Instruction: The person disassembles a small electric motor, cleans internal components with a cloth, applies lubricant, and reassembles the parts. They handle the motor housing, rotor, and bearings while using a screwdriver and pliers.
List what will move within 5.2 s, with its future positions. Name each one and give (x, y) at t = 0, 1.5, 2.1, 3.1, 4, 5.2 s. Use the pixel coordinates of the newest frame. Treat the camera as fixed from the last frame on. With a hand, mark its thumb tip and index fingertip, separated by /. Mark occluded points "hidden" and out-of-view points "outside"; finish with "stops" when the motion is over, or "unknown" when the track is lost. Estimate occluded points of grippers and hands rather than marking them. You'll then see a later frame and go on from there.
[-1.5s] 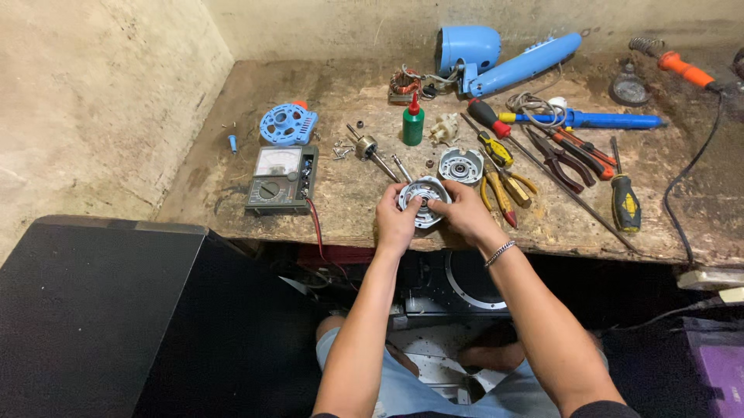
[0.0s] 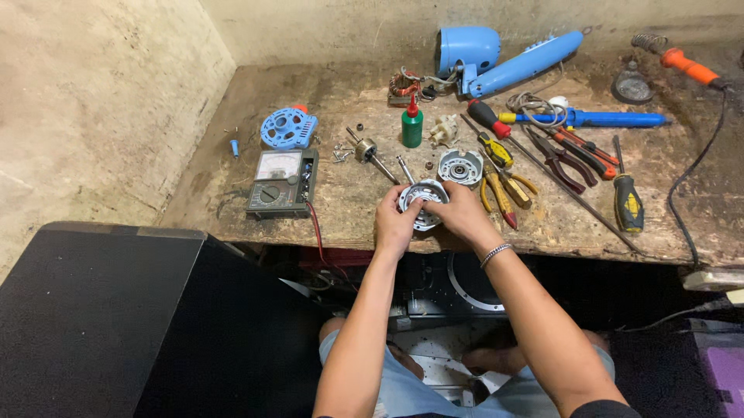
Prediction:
yellow-handled pliers: (509, 180) (509, 180) (509, 180) (509, 180) (486, 163) (511, 137)
left hand: (418, 201)/(411, 187) (416, 203)/(409, 186) (411, 200)/(391, 191) (408, 188)/(405, 190) (415, 179)/(402, 188) (429, 183)/(419, 195)
right hand: (424, 207)/(432, 196) (423, 204)/(429, 189) (431, 201)/(434, 181) (428, 203)/(429, 188) (478, 175)/(477, 175) (531, 147)/(529, 156)

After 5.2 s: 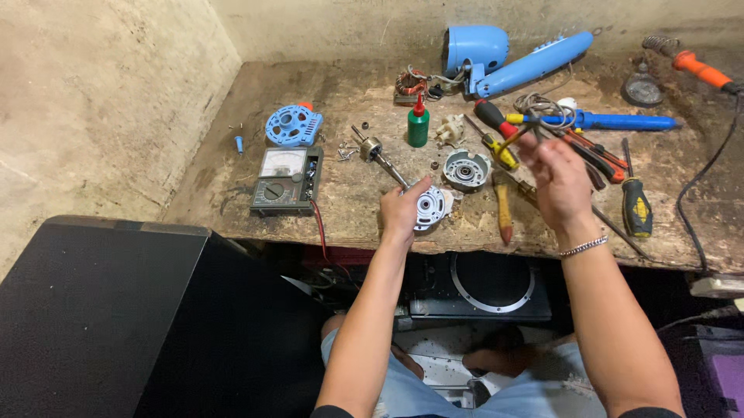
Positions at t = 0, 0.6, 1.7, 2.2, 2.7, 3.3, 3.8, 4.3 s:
yellow-handled pliers: (520, 137) (456, 218) (456, 219) (460, 218) (456, 220) (446, 203) (450, 201) (442, 201)
right hand: (540, 147)/(537, 157) (458, 205)/(453, 218) (454, 208)/(449, 221) (450, 196)/(459, 217) (448, 199)/(454, 221) (442, 208)/(452, 223) (452, 207)/(454, 218) (443, 208)/(452, 223)

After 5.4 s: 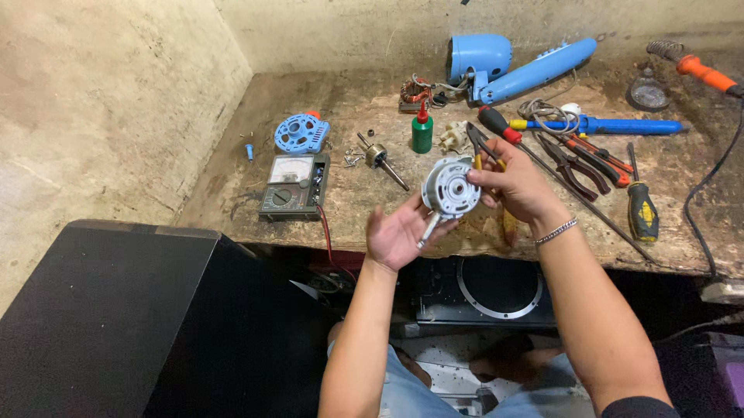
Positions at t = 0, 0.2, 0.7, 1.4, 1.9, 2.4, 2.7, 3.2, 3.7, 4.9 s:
silver motor housing with pivot rod: (452, 188) (443, 199) (430, 190) (430, 196) stops
yellow-handled pliers: (482, 152) (463, 158) (462, 180) (463, 185) (457, 209) (454, 209) (456, 210) (448, 194) (448, 195) (458, 215)
left hand: (374, 206)/(437, 183) (447, 186)/(452, 185) (422, 173)/(429, 178) (431, 177)/(426, 181) (435, 172)/(431, 179) (434, 172)/(429, 178) (435, 174)/(430, 180) stops
right hand: (463, 174)/(476, 158) (447, 183)/(464, 166) (446, 190)/(460, 183) (445, 191)/(457, 197) (457, 192)/(455, 208) (455, 194)/(454, 211) (452, 193)/(451, 210) (453, 200)/(461, 218) (450, 204)/(461, 218) (448, 203)/(453, 225)

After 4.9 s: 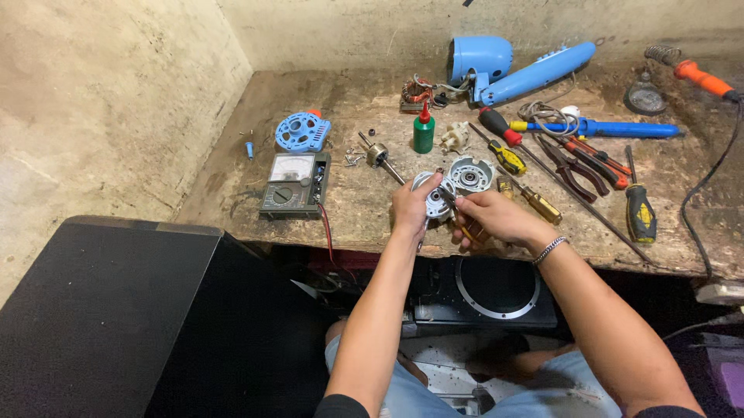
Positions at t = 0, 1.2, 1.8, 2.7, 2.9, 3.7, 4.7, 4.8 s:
yellow-handled pliers: (460, 215) (452, 198) (452, 192) (444, 192) (443, 193) (457, 186) (458, 173) (461, 171)
left hand: (441, 176)/(434, 180) (448, 170)/(441, 180) (447, 168)/(440, 178) (440, 167)/(433, 176) (440, 168)/(433, 176) (409, 169)/(417, 171) (442, 173)/(435, 182) (441, 170)/(432, 180)
right hand: (451, 203)/(455, 225) (457, 210)/(463, 219) (459, 197)/(464, 216) (449, 199)/(455, 212) (445, 203)/(456, 215) (433, 204)/(453, 199) (444, 198)/(456, 188) (445, 191)/(459, 184)

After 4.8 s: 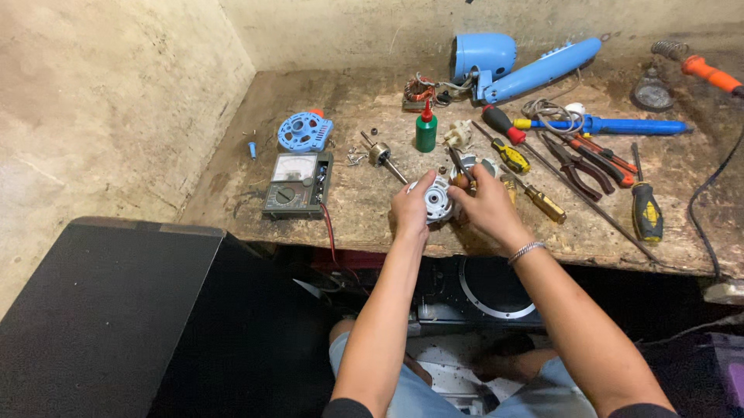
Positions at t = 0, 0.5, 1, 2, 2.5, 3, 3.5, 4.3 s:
yellow-handled pliers: (463, 172) (464, 212) (460, 220) (452, 208) (461, 217) (455, 205) (445, 200) (448, 199)
right hand: (447, 191)/(461, 185) (461, 207)/(455, 215) (459, 210)/(453, 222) (454, 223)/(461, 233) (458, 203)/(458, 222) (457, 204)/(457, 224) (444, 210)/(454, 222) (454, 208)/(458, 218)

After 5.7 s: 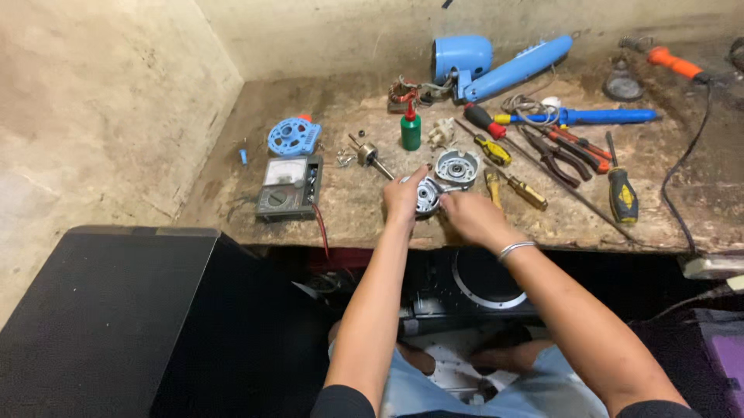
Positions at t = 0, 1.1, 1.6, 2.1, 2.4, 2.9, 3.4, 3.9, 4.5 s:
silver motor housing with pivot rod: (427, 196) (409, 170) (432, 161) (428, 166) (421, 175) (406, 178) (420, 179) (426, 179) (426, 179)
yellow-handled pliers: (441, 192) hidden hidden hidden (460, 191) stops
green oil bottle with red nozzle: (410, 129) (410, 129) (410, 129) (410, 129) (410, 129) (410, 129) (440, 130) (457, 180) (450, 185)
left hand: (432, 167)/(417, 174) (395, 150)/(400, 154) (402, 159)/(412, 163) (421, 171)/(415, 157) (429, 177)/(417, 168) (398, 168)/(398, 173) (409, 167)/(411, 171) (409, 164)/(420, 171) (409, 163)/(418, 174)
right hand: (443, 197)/(453, 210) (427, 191)/(434, 151) (460, 177)/(453, 183) (451, 187)/(448, 197) (435, 197)/(437, 203) (402, 134)/(423, 94) (428, 137)/(438, 111) (450, 185)/(450, 168) (445, 191)/(442, 179)

